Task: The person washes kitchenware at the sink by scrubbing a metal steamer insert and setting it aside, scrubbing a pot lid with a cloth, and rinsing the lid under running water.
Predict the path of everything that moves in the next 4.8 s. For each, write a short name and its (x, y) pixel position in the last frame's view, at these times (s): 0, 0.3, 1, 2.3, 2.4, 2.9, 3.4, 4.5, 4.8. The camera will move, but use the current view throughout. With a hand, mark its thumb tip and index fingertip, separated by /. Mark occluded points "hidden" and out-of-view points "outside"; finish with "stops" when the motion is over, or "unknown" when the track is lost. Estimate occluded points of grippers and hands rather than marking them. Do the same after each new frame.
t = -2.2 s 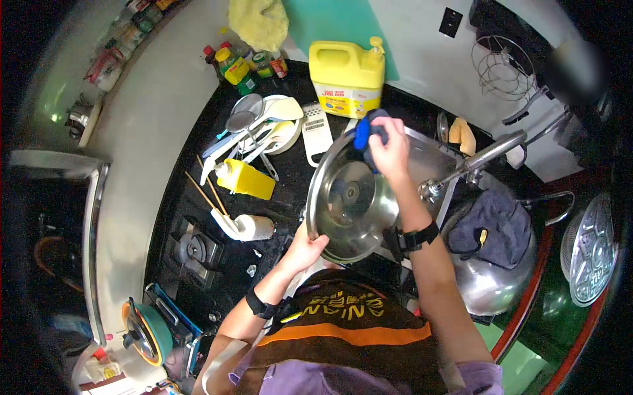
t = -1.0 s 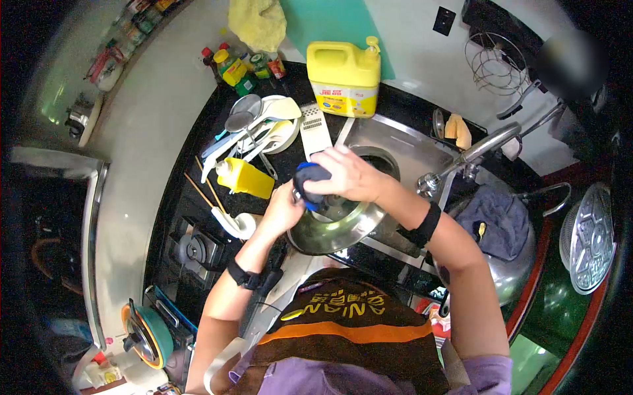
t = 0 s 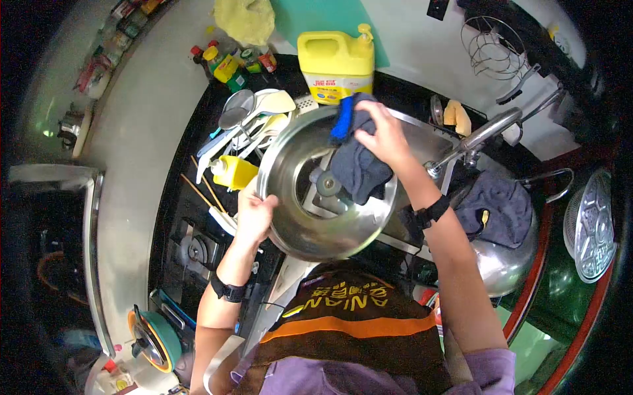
steel and glass pot lid with black handle: (326, 184) (309, 137) (367, 153) (380, 164) (378, 160) (388, 166) (397, 163) (381, 162) (382, 168)
blue and dark gray dishcloth: (356, 150) (353, 159) (376, 193) (363, 157) (363, 159) (403, 181) (376, 180) (413, 225) (400, 209)
left hand: (276, 201)/(279, 174) (273, 183)/(266, 168) (346, 175)/(339, 162) (357, 172)/(356, 173) (360, 168)/(358, 169) (364, 171)/(362, 164) (377, 157)/(368, 145) (332, 171)/(342, 170) (339, 180)/(344, 181)
right hand: (359, 129)/(360, 106) (370, 155)/(384, 146) (396, 198)/(394, 196) (367, 159)/(369, 158) (368, 160)/(368, 159) (409, 183)/(411, 171) (365, 204)/(370, 199) (407, 222)/(413, 213) (390, 207)/(394, 200)

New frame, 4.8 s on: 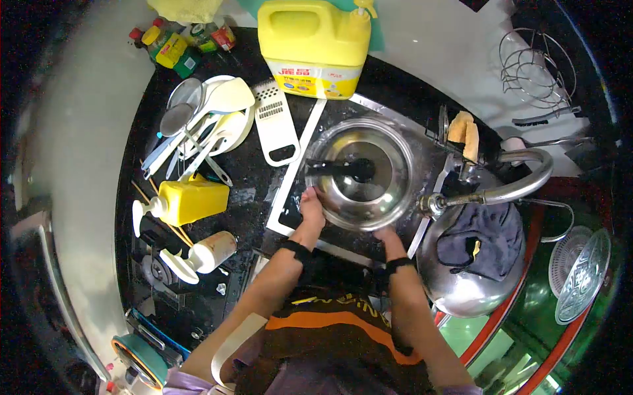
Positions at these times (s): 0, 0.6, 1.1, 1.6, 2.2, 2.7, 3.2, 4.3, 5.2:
steel and glass pot lid with black handle: (362, 174) (356, 173) (353, 174) (351, 165) (355, 166) (351, 179) (365, 185) (359, 183) (358, 196)
blue and dark gray dishcloth: (383, 231) (352, 194) (362, 215) (362, 179) (378, 215) (402, 188) (395, 167) (383, 143) (386, 148)
left hand: (310, 187)/(316, 188) (324, 186)/(342, 184) (325, 198)/(339, 205) (331, 203)/(335, 198) (327, 176)/(340, 184) (306, 176)/(312, 191) (349, 178)/(339, 186) (343, 152)/(347, 158) (332, 146)/(337, 155)
right hand: (368, 217)/(372, 206) (343, 217)/(349, 196) (387, 179)/(394, 177) (346, 193)/(340, 174) (380, 231)/(375, 226) (409, 182)/(407, 175) (404, 172)/(397, 167) (387, 146)/(390, 132) (369, 163)/(369, 146)

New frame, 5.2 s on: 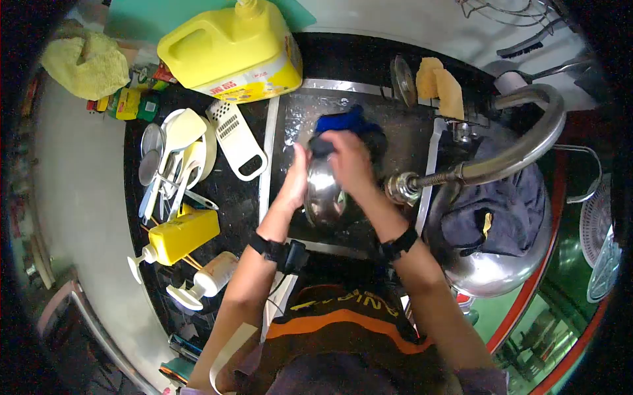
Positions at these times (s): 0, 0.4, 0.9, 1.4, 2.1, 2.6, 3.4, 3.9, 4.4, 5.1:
steel and glass pot lid with black handle: (338, 188) (333, 162) (343, 162) (333, 154) (316, 196) (232, 215) (281, 208) (296, 224) stops
blue and dark gray dishcloth: (346, 131) (326, 191) (378, 200) (345, 184) (372, 152) (372, 164) (364, 155) (391, 184) (402, 244) (377, 213)
left hand: (291, 146)/(308, 149) (303, 156)/(314, 158) (298, 160)/(304, 169) (304, 184)/(314, 183) (247, 208)/(265, 214) (171, 247)/(183, 244) (214, 249)/(232, 234) (244, 258)/(258, 251) (269, 295)/(264, 286) (334, 223)/(372, 225)
right hand: (332, 154)/(325, 135) (324, 238)/(314, 230) (379, 212)/(375, 205) (323, 214)/(321, 188) (381, 158)/(378, 141) (374, 201)/(370, 182) (366, 166)/(374, 157) (408, 197)/(412, 183) (428, 285)/(424, 249) (373, 200)/(380, 175)

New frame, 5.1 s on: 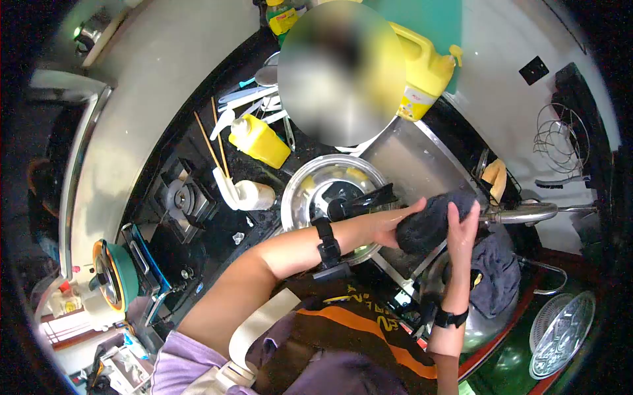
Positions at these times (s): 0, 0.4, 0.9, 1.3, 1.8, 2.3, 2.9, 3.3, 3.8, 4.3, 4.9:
steel and glass pot lid with black handle: (334, 205) (334, 205) (334, 205) (334, 205) (334, 205) (338, 209) (357, 222) (360, 240) (349, 240) (348, 255) (352, 256)
blue and dark gray dishcloth: (433, 222) (423, 200) (419, 202) (402, 135) (348, 125) stops
steel wool scrubber: hidden hidden hidden hidden hidden (413, 214) (415, 237) (300, 206) (294, 207) (311, 200) (340, 203)
left hand: (426, 204)/(439, 221) (423, 184)/(433, 191) (426, 187)/(428, 200) (408, 136)/(406, 142) (336, 142)/(319, 127) (291, 223)/(289, 230) (316, 222)/(320, 217) (311, 218)/(313, 219) (298, 231)/(298, 232) (301, 230)/(300, 236) (301, 232)/(302, 237)
right hand: (453, 204)/(461, 195) (462, 190)/(441, 172) (426, 173)/(430, 178) (429, 183)/(431, 170) (385, 219)/(391, 207) (415, 221)/(421, 204) (412, 250)/(414, 235) (308, 218)/(308, 204) (290, 229)/(293, 223) (312, 214)/(314, 210) (336, 205)/(340, 198)

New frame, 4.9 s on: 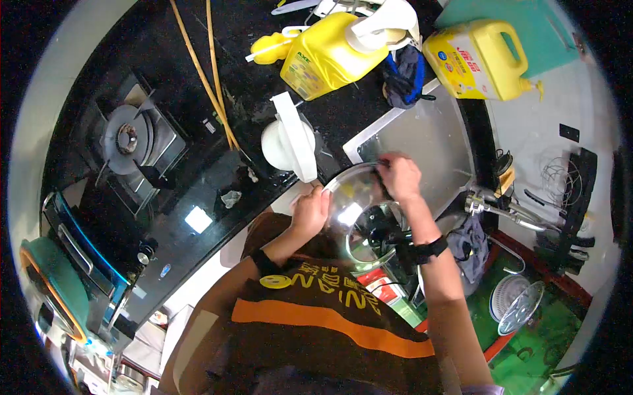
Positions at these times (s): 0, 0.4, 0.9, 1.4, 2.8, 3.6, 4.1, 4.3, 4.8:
steel and glass pot lid with black handle: (368, 219) (367, 218) (365, 219) (366, 219) (367, 217) (361, 196) (363, 164) (398, 164) (398, 164)
steel wool scrubber: (384, 165) (367, 151) (349, 162) (353, 158) (345, 161) (435, 221) (425, 193) (424, 191) (417, 124)
left hand: (327, 192)/(322, 197) (328, 192)/(322, 195) (329, 190)/(321, 196) (328, 191)/(322, 197) (328, 192)/(322, 196) (313, 181)/(315, 186) (325, 212)/(309, 195) (396, 220)/(402, 179) (384, 188)/(396, 147)
right hand: (380, 166)/(383, 158) (369, 163)/(371, 159) (354, 179)/(355, 174) (356, 176)/(357, 173) (350, 182)/(352, 181) (434, 204)/(434, 204) (417, 196)/(430, 184) (418, 199)/(430, 182) (416, 138)/(416, 126)

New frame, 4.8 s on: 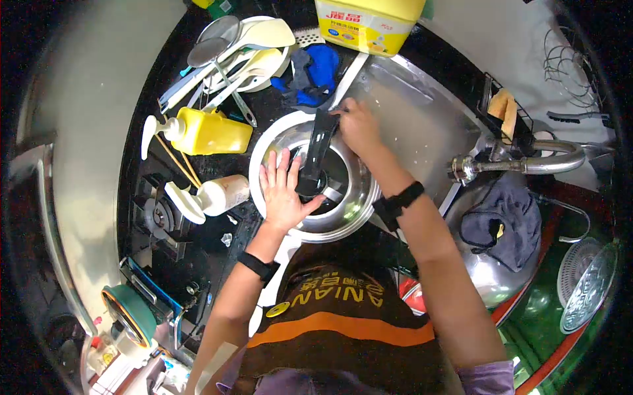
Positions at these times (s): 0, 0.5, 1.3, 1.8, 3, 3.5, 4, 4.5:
steel wool scrubber: (342, 117) (354, 128) (323, 213) hidden hidden (322, 211) (359, 212) (390, 136)
left hand: (319, 198)/(299, 159) (317, 192)/(298, 156) (322, 168)/(309, 138) (327, 171)/(310, 138) (347, 188)/(323, 153) (327, 186)/(317, 135) stops
right hand: (349, 130)/(343, 118) (362, 135)/(355, 124) (321, 236)/(322, 230) (304, 233)/(306, 227) (270, 207)/(275, 203) (317, 234)/(321, 228) (358, 232)/(362, 226) (391, 137)/(394, 133)

